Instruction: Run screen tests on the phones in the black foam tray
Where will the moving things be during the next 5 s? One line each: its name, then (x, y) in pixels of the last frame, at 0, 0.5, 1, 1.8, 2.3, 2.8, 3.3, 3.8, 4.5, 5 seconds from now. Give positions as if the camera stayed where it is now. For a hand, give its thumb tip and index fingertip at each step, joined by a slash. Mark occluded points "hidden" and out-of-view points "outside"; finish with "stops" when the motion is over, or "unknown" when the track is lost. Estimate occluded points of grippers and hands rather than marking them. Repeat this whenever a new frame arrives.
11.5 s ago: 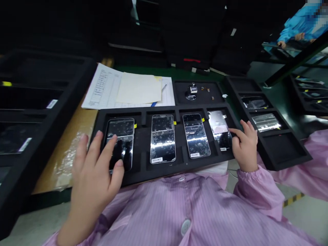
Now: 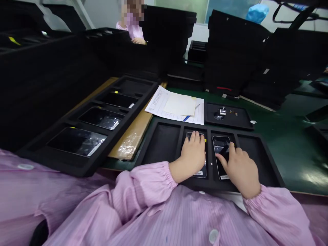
left hand: (204, 151)/(202, 137) (205, 151)/(204, 135) (204, 148)/(206, 136) (187, 170)/(190, 134) (181, 124)/(180, 108) (187, 156)/(192, 149) (183, 166)/(192, 159) (173, 171)/(183, 159) (176, 162)/(183, 150) (179, 168)/(187, 164)
right hand: (218, 154)/(231, 146) (214, 154)/(229, 143) (214, 155)/(227, 141) (226, 180)/(218, 173) (239, 155)/(239, 143) (226, 169)/(222, 161) (231, 176)/(222, 170) (250, 169)/(246, 156) (237, 165)/(231, 154) (237, 180)/(228, 171)

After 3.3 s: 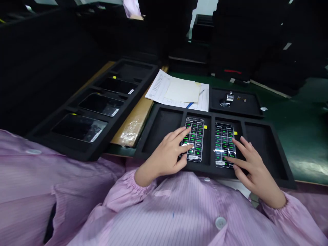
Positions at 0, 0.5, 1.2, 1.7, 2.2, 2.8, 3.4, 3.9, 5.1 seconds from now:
left hand: (184, 153)/(193, 147) (174, 158)/(184, 146) (177, 149)/(185, 137) (180, 155)/(188, 151) (176, 142)/(184, 126) (192, 143)/(196, 138) (192, 125)/(199, 120) (194, 132)/(198, 124) (189, 146)/(196, 135)
right hand: (234, 164)/(225, 158) (256, 158)/(252, 144) (242, 153)/(236, 142) (241, 168)/(232, 159) (236, 152)/(236, 136) (248, 150)/(239, 141) (239, 140)/(232, 132) (238, 142)/(232, 133) (232, 158)/(224, 152)

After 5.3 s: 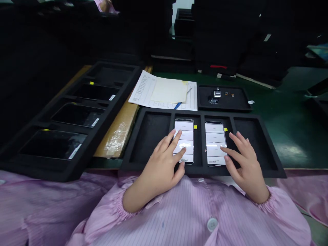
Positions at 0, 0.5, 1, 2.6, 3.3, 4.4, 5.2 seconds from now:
smartphone with yellow tab and white label: (183, 141) (183, 141) (183, 141) (183, 141) (183, 141) (183, 141) (177, 142)
left hand: (181, 161)/(188, 150) (164, 166)/(172, 158) (170, 164)/(176, 150) (162, 149)/(169, 136) (163, 149)/(169, 136) (187, 115)/(186, 119) (174, 138)/(172, 128)
right hand: (226, 157)/(220, 150) (226, 168)/(215, 160) (235, 161)/(225, 150) (199, 157)/(190, 143) (195, 163)/(183, 145) (239, 153)/(237, 140) (204, 100)/(198, 99)

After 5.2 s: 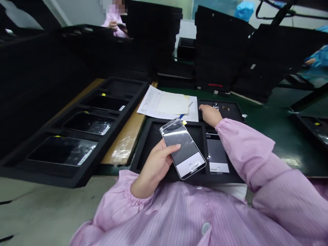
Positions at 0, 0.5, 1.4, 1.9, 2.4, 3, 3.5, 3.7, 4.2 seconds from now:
smartphone with yellow tab and white label: (182, 149) (177, 145) (183, 137) (186, 132) (191, 147) (195, 150) stops
smartphone with yellow tab and white label: (217, 152) (217, 152) (217, 152) (217, 152) (217, 152) (217, 152) (223, 132) (226, 127) (231, 128)
small SIM card tray: hidden hidden hidden hidden hidden (251, 138) (246, 157) (244, 156) hidden
left hand: (182, 144)/(179, 136) (176, 141)/(173, 133) (182, 133)/(177, 124) (187, 129)/(182, 127) (193, 144)/(189, 126) (220, 132)/(216, 132) (219, 130)/(219, 125) (216, 120)/(219, 118) (226, 122)/(223, 115)
right hand: (204, 113)/(199, 111) (204, 118)/(201, 118) (204, 163)/(215, 161) (196, 157)/(204, 150) (224, 104)/(225, 103) (252, 136)/(250, 130) (248, 158)/(247, 164) (247, 158)/(249, 165) (241, 157)/(241, 163)

